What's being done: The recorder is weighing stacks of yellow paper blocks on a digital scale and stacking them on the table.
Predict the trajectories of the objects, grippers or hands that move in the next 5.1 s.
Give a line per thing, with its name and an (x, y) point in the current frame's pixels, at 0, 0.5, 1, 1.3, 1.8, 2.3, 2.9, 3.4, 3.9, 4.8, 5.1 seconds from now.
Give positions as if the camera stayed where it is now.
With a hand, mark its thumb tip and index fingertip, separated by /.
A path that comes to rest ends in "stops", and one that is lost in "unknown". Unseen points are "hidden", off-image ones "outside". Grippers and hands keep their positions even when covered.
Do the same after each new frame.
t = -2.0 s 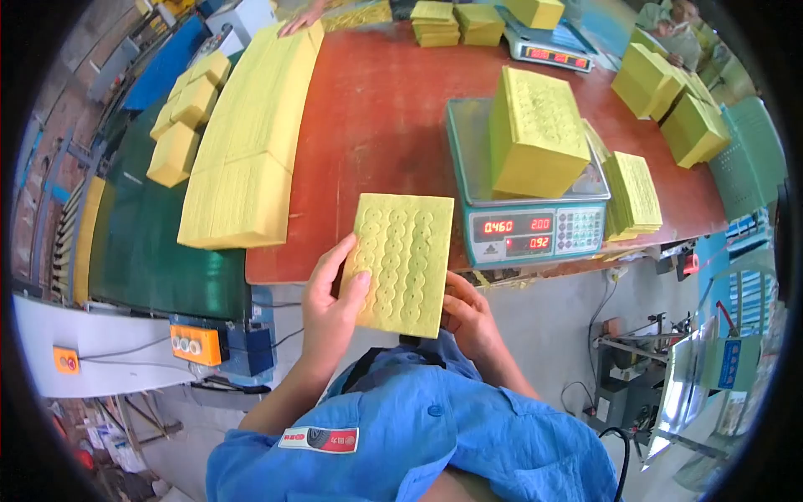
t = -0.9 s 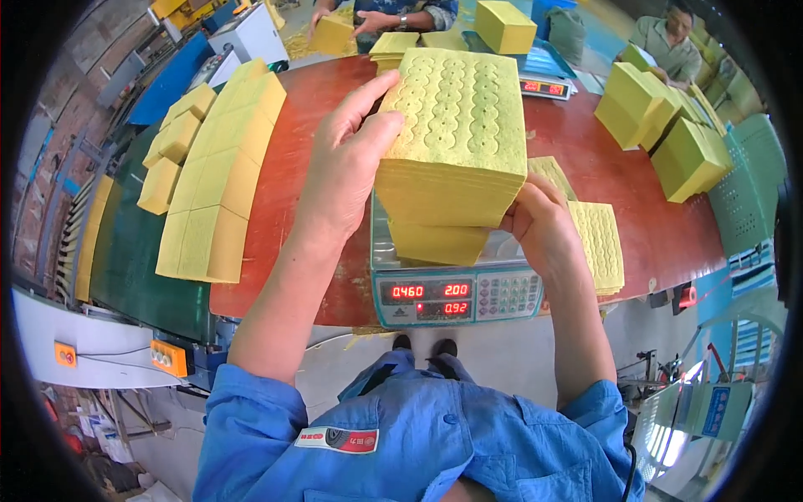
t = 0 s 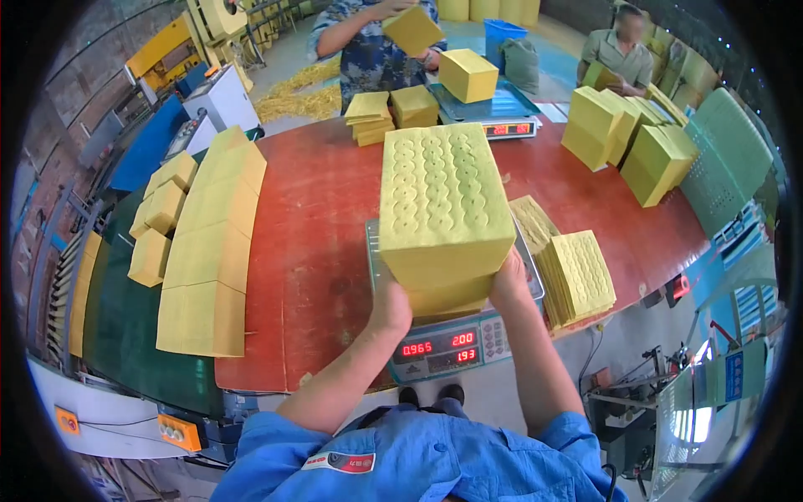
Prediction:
yellow embossed paper block: (444, 207) (466, 186) (475, 211) stops
yellow embossed paper block: (449, 295) (464, 274) stops
thin bunch of yellow paper sheets: hidden hidden hidden hidden hidden hidden (464, 157) (503, 212) (467, 153) (604, 269) (595, 270)
left hand: (394, 248)/(400, 228) (407, 228)/(409, 208) (364, 375)/(367, 311) (371, 384)/(372, 326) (376, 370)/(379, 314) (448, 228)/(462, 199) (448, 203)/(455, 192) (475, 263)/(489, 253) (444, 196)/(457, 188) (574, 340)/(590, 309) (579, 325)/(589, 301)
right hand: (501, 221)/(477, 210) (505, 219)/(490, 198) (577, 315)/(542, 270) (572, 331)/(541, 290) (520, 349)/(514, 322) (509, 353)/(503, 342) (500, 345)/(493, 336) (546, 330)/(515, 318) (559, 275)/(508, 263) (621, 294)/(613, 282) (613, 289)/(606, 281)

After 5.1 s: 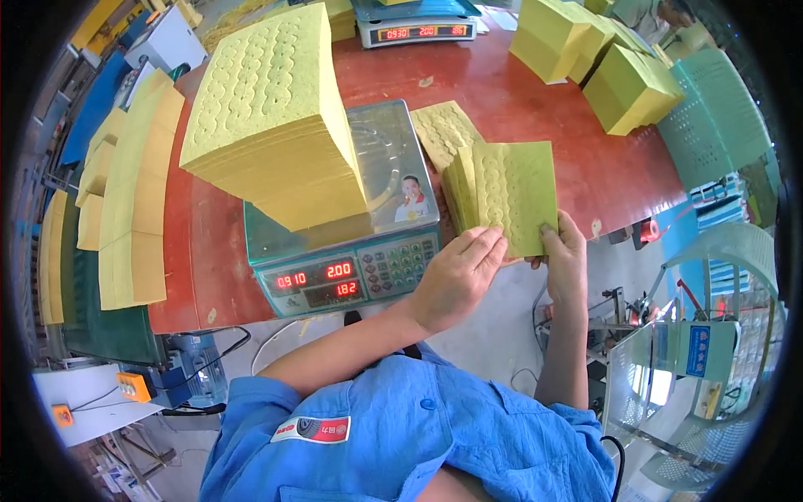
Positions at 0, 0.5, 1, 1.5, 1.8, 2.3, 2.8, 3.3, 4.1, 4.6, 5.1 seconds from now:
yellow embossed paper block: (267, 110) (267, 110) (267, 110) (267, 110) (267, 110) (267, 110) (289, 95) (299, 146) (322, 162) (597, 132) (602, 123)
yellow embossed paper block: (310, 198) (310, 198) (310, 198) (310, 198) (310, 198) (310, 198) (320, 208) (349, 227) (397, 259) (506, 207) (565, 178)
left hand: (492, 266)/(503, 238) (489, 260)/(496, 240) (488, 280)/(493, 265) (332, 311)/(333, 301) (296, 305)/(294, 292) (219, 241)/(210, 214) (219, 103)/(267, 91) (215, 138)/(280, 134) (222, 159)/(275, 153) (601, 109)/(591, 121) (614, 120)/(593, 118)
right hand: (546, 225)/(536, 213) (537, 210)/(534, 190) (550, 222)/(556, 205) (399, 295)/(394, 282) (375, 288)/(370, 274) (394, 247)/(388, 234) (372, 128)/(366, 116) (386, 195)/(379, 172) (417, 258)/(392, 245) (594, 186)/(572, 178) (605, 164)/(593, 163)

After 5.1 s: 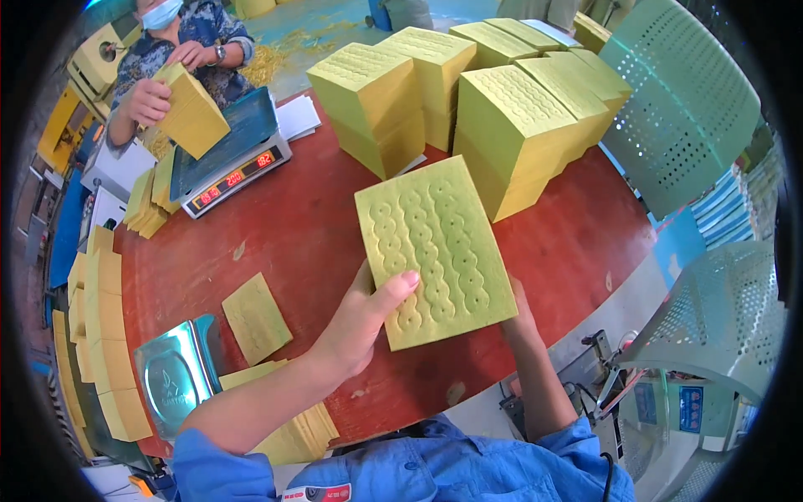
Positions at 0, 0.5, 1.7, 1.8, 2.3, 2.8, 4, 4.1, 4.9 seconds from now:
yellow embossed paper block: (434, 251) (457, 207) (456, 146) stops
yellow embossed paper block: (368, 363) (457, 293) (448, 200) stops
yellow embossed paper block: (132, 413) (132, 413) (132, 413) (132, 413) (132, 413) (132, 413) (171, 454) (177, 461) (147, 457)
left hand: (412, 276)/(412, 252) (444, 218)/(430, 201) (260, 383)/(235, 301) (231, 409)/(205, 331) outside/(144, 501) (130, 454)/(125, 446) (168, 468)/(156, 454) (174, 473)/(161, 458) (138, 470)/(129, 453)
right hand: (488, 273)/(476, 271) (475, 283)/(481, 281) (472, 309)/(472, 286) (458, 326)/(456, 301) (172, 477)/(163, 460) (132, 437)/(124, 426) (181, 473)/(174, 470) (201, 480)/(197, 476) (171, 477)/(167, 462)

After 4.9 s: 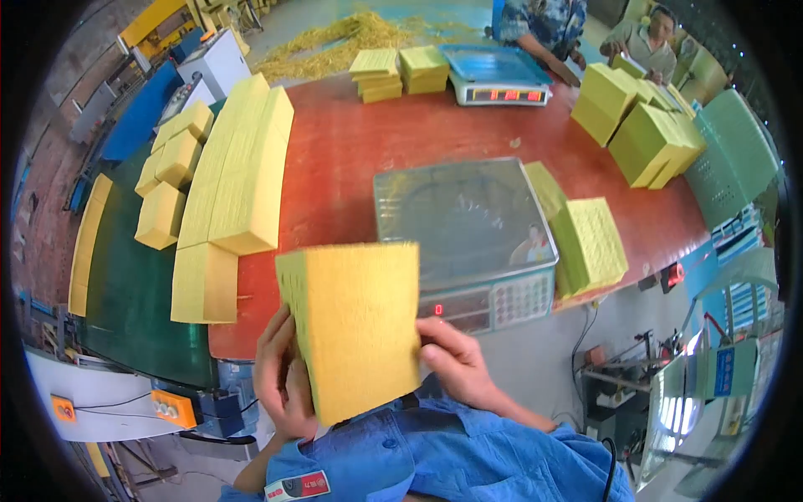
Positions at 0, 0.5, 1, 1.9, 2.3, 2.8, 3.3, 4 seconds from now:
yellow embossed paper block: (351, 326) (471, 184) (478, 187) stops
yellow embossed paper block: (245, 216) (245, 216) (245, 216) (247, 210) (273, 246) (344, 335) (347, 349) (312, 350)
left hand: (302, 358)/(301, 320) (429, 222)/(454, 207) (291, 297)/(319, 272) (245, 216)/(241, 202) (274, 264)/(263, 241) (339, 365)/(323, 334) (336, 373)/(321, 341) (259, 382)/(255, 333)
right hand: (421, 351)/(404, 330) (484, 178)/(476, 160) (407, 233)/(388, 196) (250, 198)/(247, 184) (278, 244)/(274, 226) (355, 351)/(344, 331) (392, 363)/(382, 354) (378, 381)/(373, 334)

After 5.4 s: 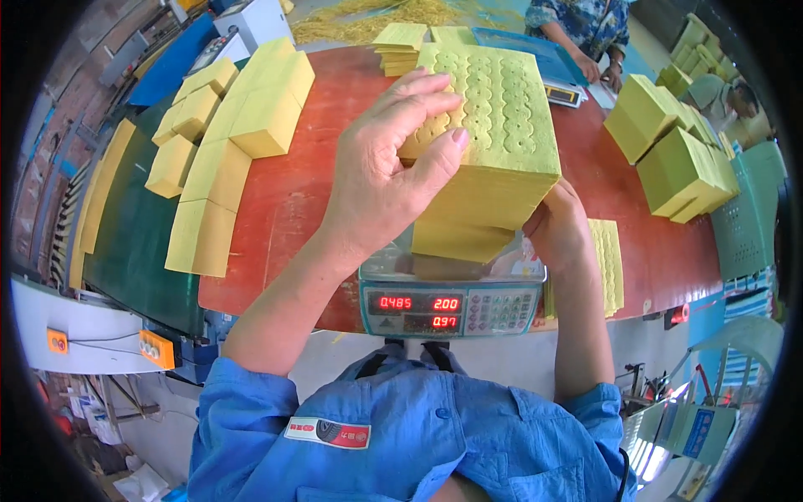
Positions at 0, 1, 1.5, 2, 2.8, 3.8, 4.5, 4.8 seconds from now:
yellow embossed paper block: (483, 136) (467, 135) (469, 144) stops
thin bunch of yellow paper sheets: hidden hidden hidden hidden hidden (475, 106) (593, 295) (595, 266)
left hand: (460, 140)/(457, 106) (413, 159)/(416, 142) (338, 203)/(363, 176) (314, 312)/(345, 250) (408, 237)/(419, 192) (446, 164)/(456, 158) (545, 313)/(549, 273) (568, 287)/(567, 261)
right hand: (533, 184)/(502, 157) (522, 158)/(496, 144) (547, 209)/(526, 184) (556, 281)/(531, 249) (549, 287)/(524, 260) (520, 289)/(500, 264) (601, 329)/(606, 302) (618, 286)/(626, 269)

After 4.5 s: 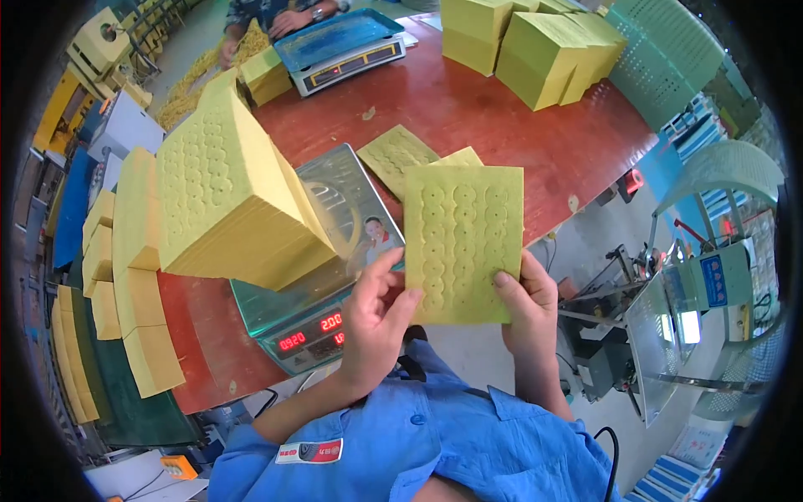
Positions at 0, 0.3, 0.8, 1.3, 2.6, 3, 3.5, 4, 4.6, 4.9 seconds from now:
yellow embossed paper block: (286, 248) (286, 248) (286, 248) (286, 248) (301, 265) hidden hidden hidden hidden hidden
yellow embossed paper block: (223, 195) (223, 195) (223, 195) (223, 195) (232, 189) (253, 239) (274, 240) (290, 251) (560, 88) (548, 86)
thin bunch of yellow paper sheets: (463, 245) (472, 205) (463, 210) stops
left hand: (414, 292)/(397, 251) (449, 244)/(435, 218) (451, 246)/(436, 225) (332, 315)/(322, 298) (171, 213)/(209, 187) (181, 275)/(223, 233) (195, 265)/(246, 237) (187, 275)/(252, 228) (544, 62)/(535, 63) (543, 64)/(524, 58)
right hand: (496, 275)/(490, 242) (512, 210)/(514, 188) (501, 211)/(500, 191) (465, 258)/(464, 235) (334, 222)/(323, 200) (371, 298)/(361, 269) (375, 295)/(372, 276) (404, 290)/(406, 257) (577, 157)/(562, 140) (556, 131)/(542, 124)

